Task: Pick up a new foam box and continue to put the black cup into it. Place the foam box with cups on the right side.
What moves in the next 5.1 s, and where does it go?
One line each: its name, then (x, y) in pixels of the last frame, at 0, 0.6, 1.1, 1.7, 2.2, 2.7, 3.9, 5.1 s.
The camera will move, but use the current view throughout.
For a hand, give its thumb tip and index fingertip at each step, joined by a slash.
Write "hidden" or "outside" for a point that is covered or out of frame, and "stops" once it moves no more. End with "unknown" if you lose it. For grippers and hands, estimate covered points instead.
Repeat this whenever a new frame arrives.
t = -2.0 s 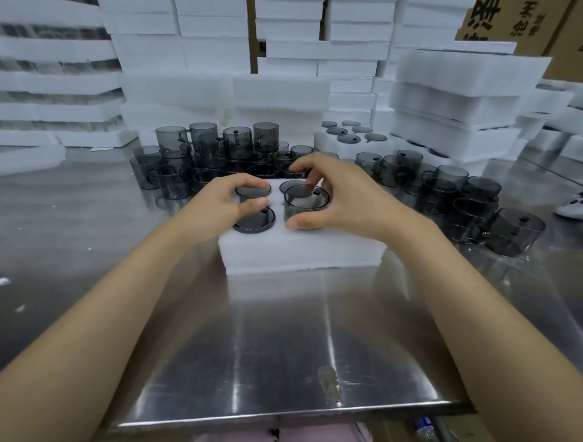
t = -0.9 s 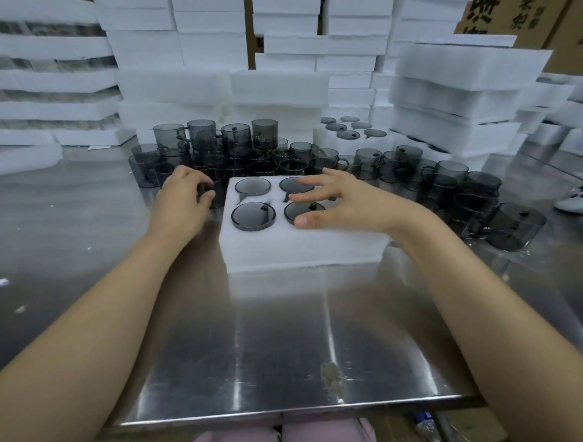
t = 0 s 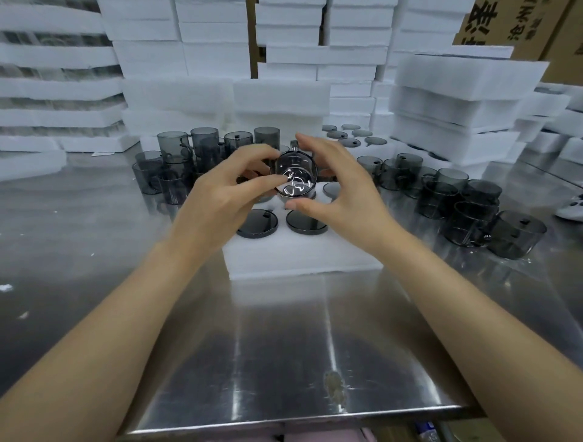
white foam tray: (303, 240) (303, 240) (303, 240) (303, 240) (303, 240) (298, 208) (293, 191) (394, 122)
smoky black glass cup: (307, 222) (307, 222) (307, 222) (307, 222) (307, 222) (303, 213) (295, 208) (362, 120)
smoky black glass cup: (295, 172) (356, 191) (360, 208) (357, 212) (358, 216) (357, 213) (343, 207) (388, 133)
left hand: (264, 179)/(281, 171) (223, 171)/(236, 155) (225, 174)/(240, 166) (226, 177)/(241, 172) (233, 185)/(234, 195) (265, 188)/(266, 168) (256, 183)/(240, 141) (255, 187)/(272, 205)
right hand: (288, 201)/(295, 138) (345, 185)/(333, 162) (349, 207)/(336, 183) (362, 218)/(348, 190) (362, 209)/(351, 209) (359, 188)/(361, 198) (327, 225)/(335, 163) (416, 118)/(475, 105)

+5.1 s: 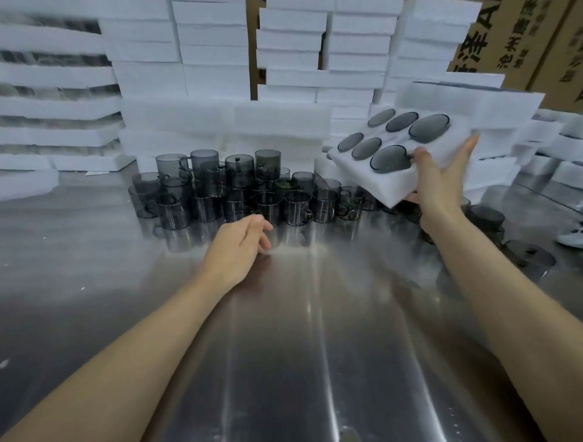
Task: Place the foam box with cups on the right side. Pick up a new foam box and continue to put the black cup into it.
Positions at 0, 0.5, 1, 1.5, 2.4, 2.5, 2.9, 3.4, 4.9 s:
white foam tray: (401, 153) (359, 148) (343, 148) (346, 149) (354, 150) stops
white foam tray: (282, 118) (282, 118) (282, 118) (282, 118) (262, 72) (253, 79) (293, 216) (335, 248) (331, 280)
smoky black glass cup: (366, 149) (348, 130) (331, 133) hidden hidden hidden hidden hidden hidden
smoky black glass cup: (391, 159) (369, 140) (346, 140) hidden hidden hidden (350, 144) stops
left hand: (258, 214)/(275, 233) (258, 214)/(271, 235) (259, 215)/(271, 237) (261, 219)/(274, 239) (260, 217)/(266, 237) (248, 215)/(259, 223) (224, 227)/(236, 237) (261, 247)/(271, 228) (267, 210)/(267, 165)
right hand: (420, 147)/(477, 135) (387, 137)/(412, 155) (355, 140)/(382, 154) (300, 131)/(287, 96) (281, 107)/(279, 85) (278, 117)/(278, 90) (347, 247)/(338, 217) (391, 217)/(363, 217) (318, 198)/(311, 153)

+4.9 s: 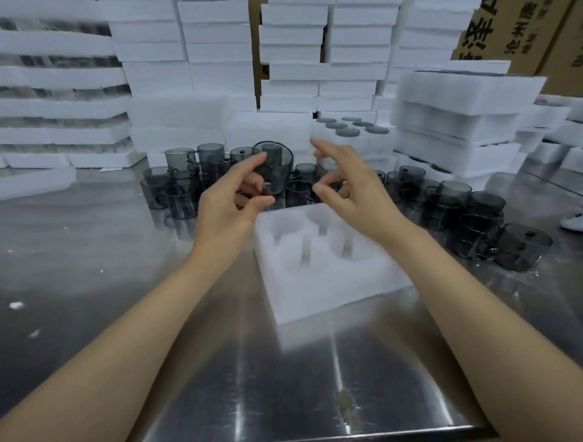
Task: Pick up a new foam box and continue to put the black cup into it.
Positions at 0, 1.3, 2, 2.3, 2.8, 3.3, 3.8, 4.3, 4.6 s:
white foam tray: (330, 260) (330, 260) (330, 260) (318, 253) (281, 255) (287, 254) (312, 250) stops
smoky black glass cup: (271, 167) (277, 210) (279, 220) (260, 220) (233, 219) (238, 219) (257, 216) stops
smoky black glass cup: hidden hidden hidden hidden (349, 192) (360, 155) (322, 174) (296, 197) (296, 199)
left hand: (268, 196)/(267, 151) (254, 184)/(273, 186) (270, 221)/(275, 209) (254, 215)/(254, 190) (221, 220)/(239, 197) (226, 216)/(242, 195) (252, 213)/(260, 198) stops
right hand: (316, 184)/(309, 140) (282, 222)/(286, 218) (276, 228)/(273, 203) (385, 167)/(369, 158) (344, 207)/(337, 183) (362, 165)/(366, 165) (328, 182)/(326, 170) (305, 203)/(294, 192) (303, 204)/(293, 195)

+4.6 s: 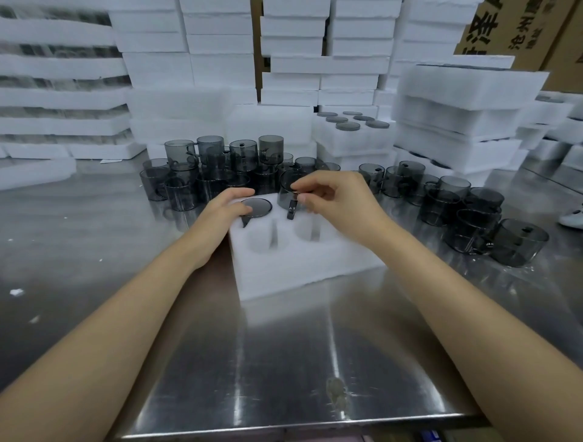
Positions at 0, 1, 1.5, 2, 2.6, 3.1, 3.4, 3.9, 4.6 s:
smoky black glass cup: (215, 165) (215, 165) (213, 163) (210, 128) (292, 171) (349, 140) (338, 160) (337, 153) (338, 183)
left hand: (252, 209)/(260, 192) (197, 175)/(199, 165) (218, 171)/(218, 160) (222, 154)/(223, 144) (290, 192)/(278, 145) (199, 174)/(213, 168) (204, 178)/(217, 172) (208, 179)/(223, 174) (211, 180)/(226, 176)
right hand: (301, 196)/(291, 187) (281, 220)/(276, 197) (281, 220)/(275, 196) (293, 197)/(292, 148) (295, 195)/(299, 192) (344, 162)/(341, 154) (355, 135)/(346, 171) (348, 160)/(341, 165) (329, 178)/(336, 184)

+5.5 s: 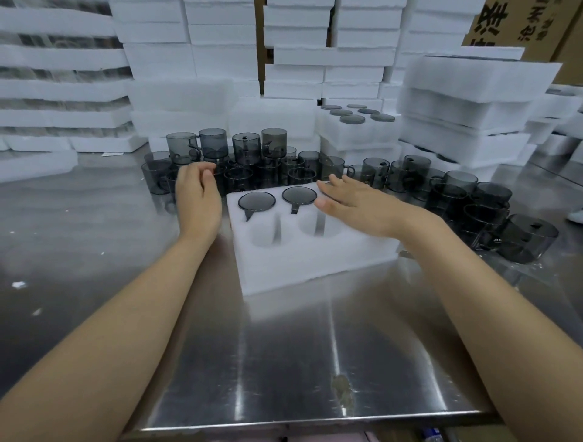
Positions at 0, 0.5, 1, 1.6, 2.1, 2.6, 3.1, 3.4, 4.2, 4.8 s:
smoky black glass cup: (182, 148) (181, 147) (182, 141) (208, 136) (251, 144) (275, 154) (310, 162) (314, 174) (268, 217) (268, 219)
left hand: (203, 174)/(213, 168) (192, 160)/(190, 154) (202, 160)/(200, 165) (213, 157)/(221, 149) (235, 162)/(248, 160) (254, 159)/(267, 157) (252, 157)/(261, 130) (228, 172)/(230, 142) (234, 180)/(246, 168) (231, 182)/(248, 176)
right hand: (316, 200)/(317, 180) (314, 202)/(315, 180) (316, 200)/(314, 179) (315, 200)/(316, 179) (323, 200)/(321, 182) (321, 184)/(310, 136) (306, 174)/(319, 179) (321, 150)/(304, 175) (262, 230)/(274, 209) (270, 259)/(243, 197)

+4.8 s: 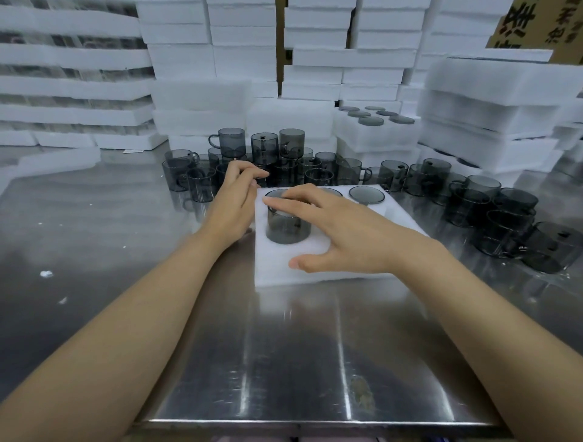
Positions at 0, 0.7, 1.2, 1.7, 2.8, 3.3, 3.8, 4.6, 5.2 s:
smoky black glass cup: (265, 149) (265, 149) (269, 147) (265, 132) (363, 188) (342, 208) (343, 215) (342, 221) (340, 225)
left hand: (250, 181)/(266, 175) (221, 199)/(206, 170) (264, 145)/(263, 129) (264, 137)/(260, 135) (251, 170)/(274, 182) (251, 169)/(273, 183) (255, 170)/(275, 183) (261, 172)/(278, 188) (299, 145)/(285, 134)
right hand: (289, 258)/(264, 195) (295, 281)/(261, 216) (291, 224)/(270, 217) (348, 161)/(320, 164) (341, 165)/(359, 180) (317, 215)/(330, 189) (353, 197)/(336, 187) (344, 233)/(321, 208) (340, 238)/(320, 216)

